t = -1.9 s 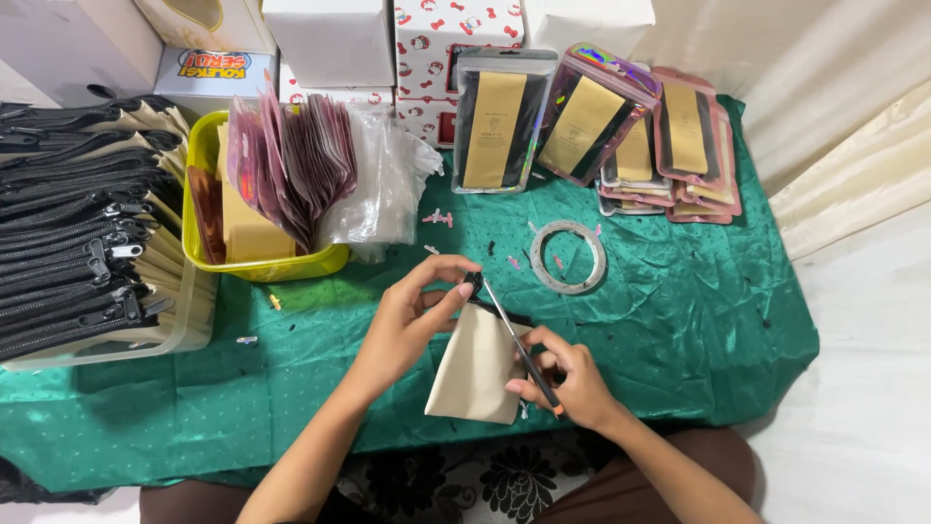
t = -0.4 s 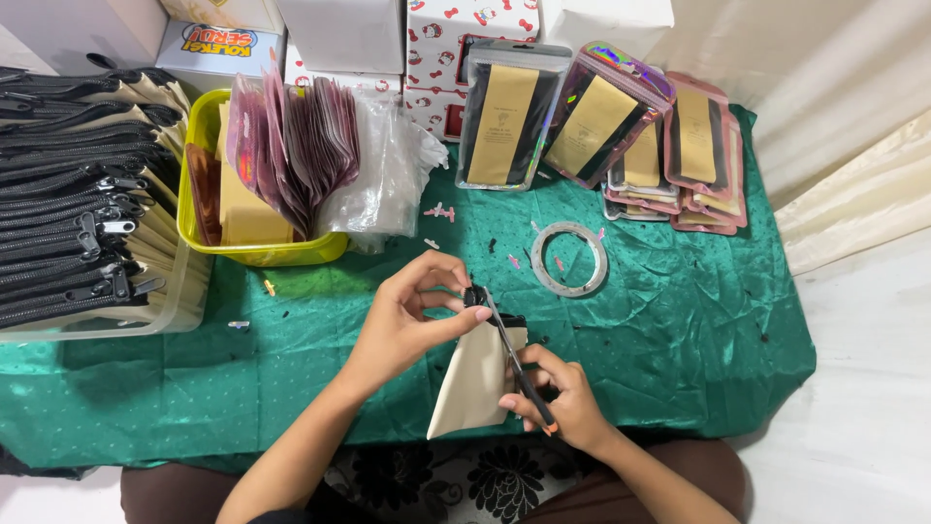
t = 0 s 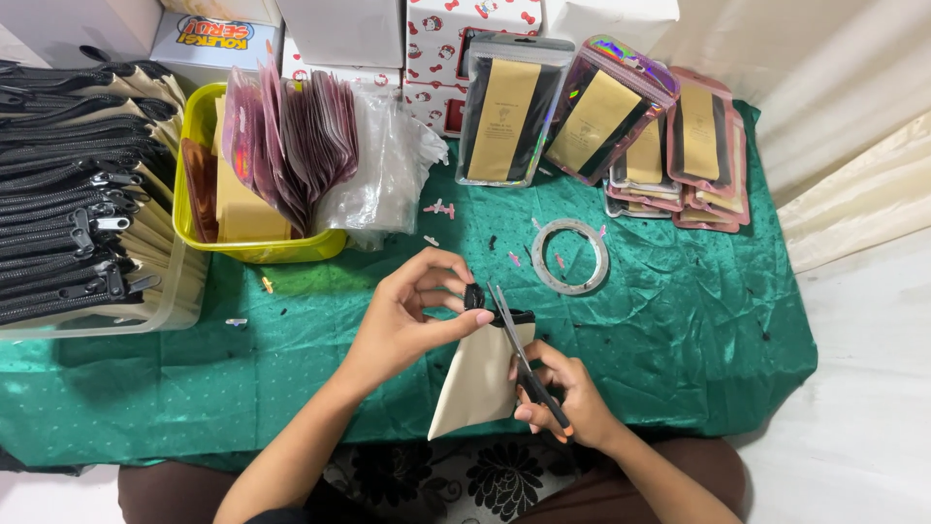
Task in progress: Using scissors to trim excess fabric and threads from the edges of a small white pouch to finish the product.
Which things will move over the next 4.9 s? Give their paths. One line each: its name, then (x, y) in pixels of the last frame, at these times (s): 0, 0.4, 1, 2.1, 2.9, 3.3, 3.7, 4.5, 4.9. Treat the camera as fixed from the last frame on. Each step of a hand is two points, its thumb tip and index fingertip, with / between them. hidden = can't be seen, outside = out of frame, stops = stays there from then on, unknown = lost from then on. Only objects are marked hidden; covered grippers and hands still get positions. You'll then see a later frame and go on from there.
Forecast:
cream pouch with black zipper: (479, 371) (480, 371) (478, 369) (484, 361) (482, 367) (480, 363) (474, 363) (440, 379) (442, 386)
black and orange scissors: (524, 361) (528, 362) (527, 358) (531, 364) (525, 363) (527, 359) (534, 340) (498, 372) (496, 373)
left hand: (488, 317)/(465, 288) (486, 317)/(474, 287) (484, 307)/(487, 275) (484, 307)/(482, 287) (478, 294)/(486, 285) (481, 300)/(478, 285) (465, 290)/(463, 266) (424, 309)/(413, 299) (430, 318)/(425, 311)
right hand: (512, 411)/(516, 380) (513, 405)/(524, 377) (510, 395)/(530, 367) (517, 398)/(530, 379) (512, 396)/(526, 376) (511, 394)/(524, 372) (517, 385)/(517, 351) (485, 436)/(494, 385) (487, 436)/(493, 386)

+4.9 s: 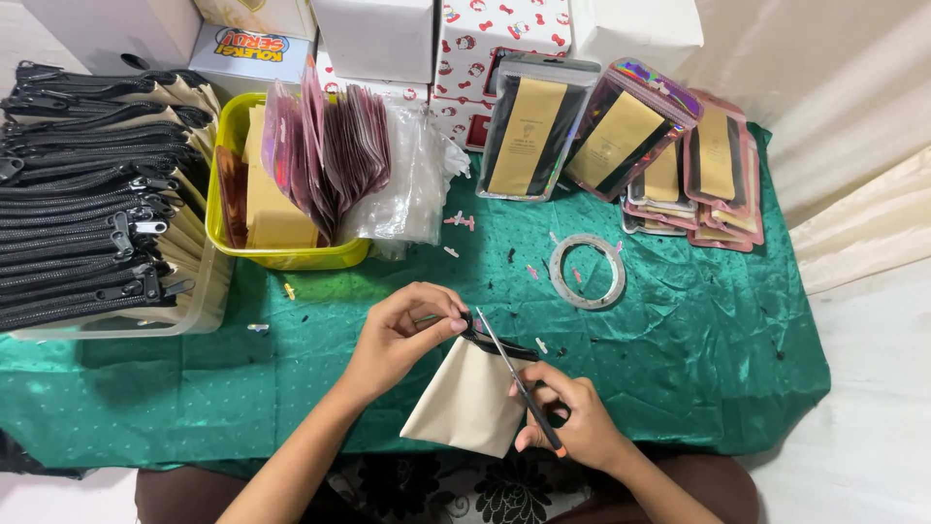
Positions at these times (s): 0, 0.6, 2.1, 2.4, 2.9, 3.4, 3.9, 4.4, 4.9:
cream pouch with black zipper: (470, 393) (464, 397) (470, 395) (469, 397) (463, 401) (471, 404) (462, 404) (462, 416) (463, 417)
left hand: (458, 325)/(453, 318) (457, 311)/(455, 295) (463, 328)/(449, 314) (462, 330)/(456, 314) (463, 328)/(459, 314) (469, 332)/(453, 313) (465, 328)/(455, 315) (472, 341)/(464, 322) (471, 341)/(453, 329)
right hand: (509, 444)/(515, 395) (506, 425)/(514, 388) (507, 434)/(516, 389) (505, 423)/(518, 390) (511, 424)/(521, 398) (506, 412)/(517, 383) (502, 419)/(520, 399) (505, 433)/(521, 408) (506, 428)/(526, 411)

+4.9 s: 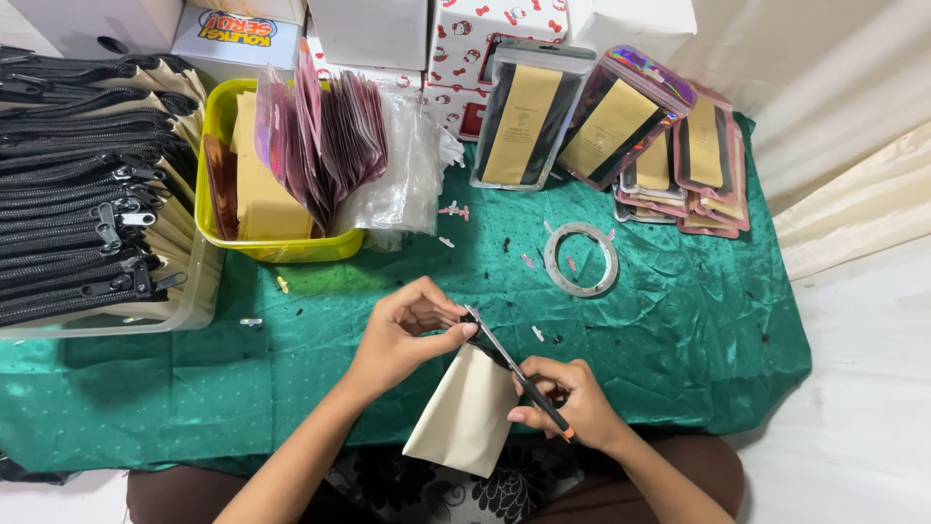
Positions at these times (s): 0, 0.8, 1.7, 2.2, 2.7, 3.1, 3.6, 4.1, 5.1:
right hand: (507, 417)/(526, 400) (508, 430)/(524, 404) (507, 431)/(526, 404) (509, 430)/(524, 399) (514, 436)/(525, 406) (513, 434)/(528, 407) (515, 442)/(531, 408) (525, 450)/(531, 410) (517, 449)/(529, 415)

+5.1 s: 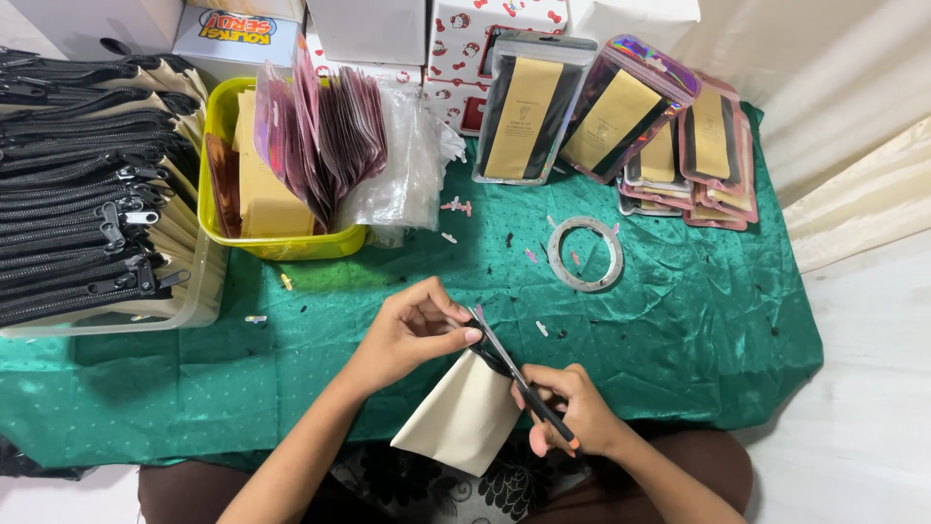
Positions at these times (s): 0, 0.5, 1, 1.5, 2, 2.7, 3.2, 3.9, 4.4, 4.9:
cream pouch with black zipper: (461, 409) (463, 411) (481, 393) (474, 407) (472, 411) (472, 410) (468, 409) (470, 403) (483, 395) (483, 384)
black and orange scissors: (521, 378) (522, 382) (538, 369) (530, 377) (532, 375) (535, 362) (529, 376) stops
left hand: (473, 337)/(452, 326) (473, 336)/(452, 325) (477, 324)/(468, 310) (477, 328)/(470, 315) (473, 330)/(451, 323) (474, 332)/(454, 324) (470, 329)/(451, 323) (470, 324)/(454, 317) (479, 328)/(461, 308) (472, 317)/(459, 305)
right hand: (519, 445)/(531, 411) (529, 454)/(532, 414) (528, 444)/(537, 390) (526, 446)/(537, 406) (524, 442)/(547, 406) (525, 431)/(541, 397) (530, 450)/(538, 410) (517, 441)/(545, 409) (507, 425)/(542, 397) (506, 435)/(538, 407)

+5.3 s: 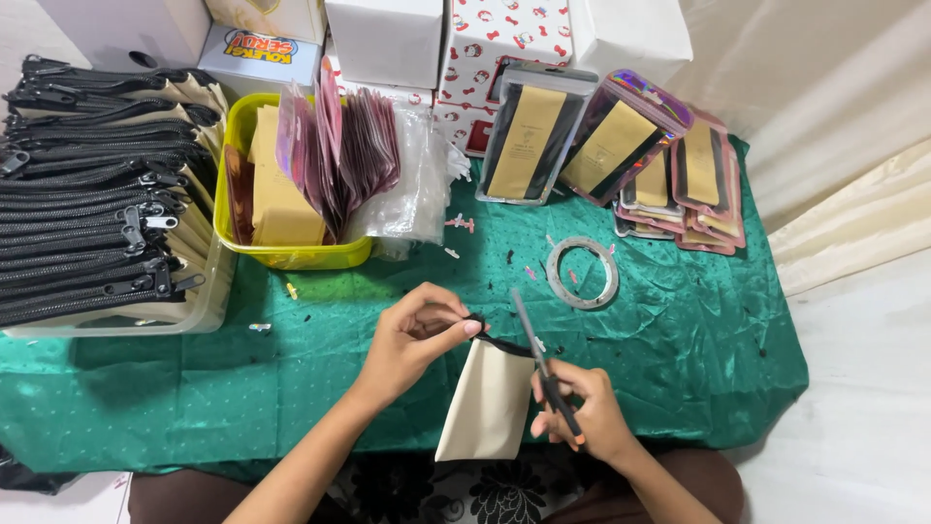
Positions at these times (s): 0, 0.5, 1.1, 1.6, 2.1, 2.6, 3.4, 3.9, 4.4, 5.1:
cream pouch with black zipper: (487, 396) (470, 413) (463, 413) (466, 414) (465, 412) (460, 417) (463, 412) (463, 416) stops
black and orange scissors: (544, 370) (527, 390) (522, 391) (527, 393) (537, 384) (523, 394) (536, 388) (523, 397) stops
left hand: (474, 330)/(463, 319) (472, 338)/(449, 332) (474, 338)/(450, 330) (474, 339)/(452, 333) (472, 338)/(454, 330) (470, 336)/(455, 334) (472, 345)/(455, 341) (477, 342)/(454, 342) (474, 342)/(451, 340) (478, 343)/(467, 335)
right hand: (525, 426)/(545, 404) (532, 466)/(537, 422) (518, 466)/(534, 425) (521, 471)/(539, 430) (542, 462)/(541, 418) (534, 473)/(531, 429) (538, 450)/(536, 418) (541, 479)/(533, 433) (504, 463)/(539, 433) (492, 446)/(526, 406)

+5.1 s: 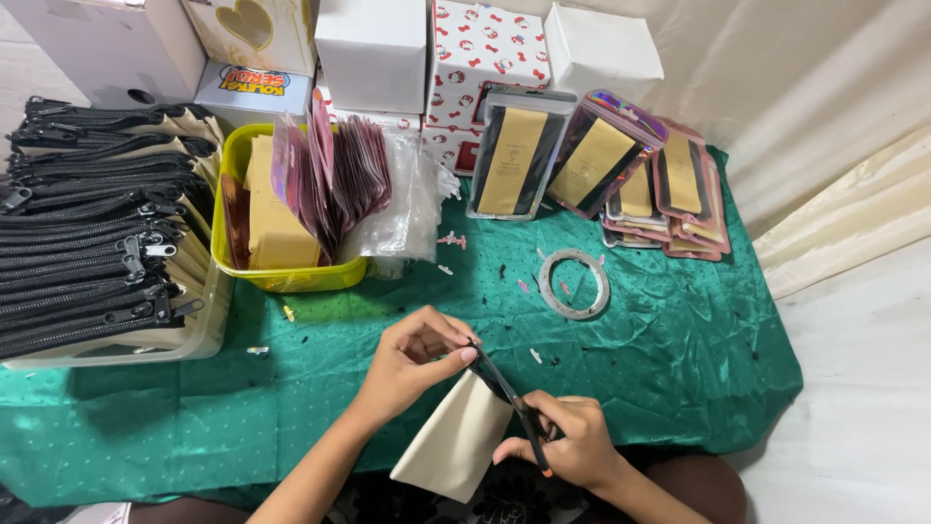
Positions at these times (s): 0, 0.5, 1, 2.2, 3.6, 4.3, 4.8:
left hand: (471, 354)/(460, 347) (473, 350)/(471, 348) (471, 344)/(479, 353) (477, 349)/(482, 364) stops
right hand: (490, 457)/(522, 416) (491, 449)/(523, 416) (497, 454)/(529, 424) (520, 478)/(530, 435) (516, 478)/(536, 439) (533, 483)/(534, 438) (530, 478)/(532, 438)

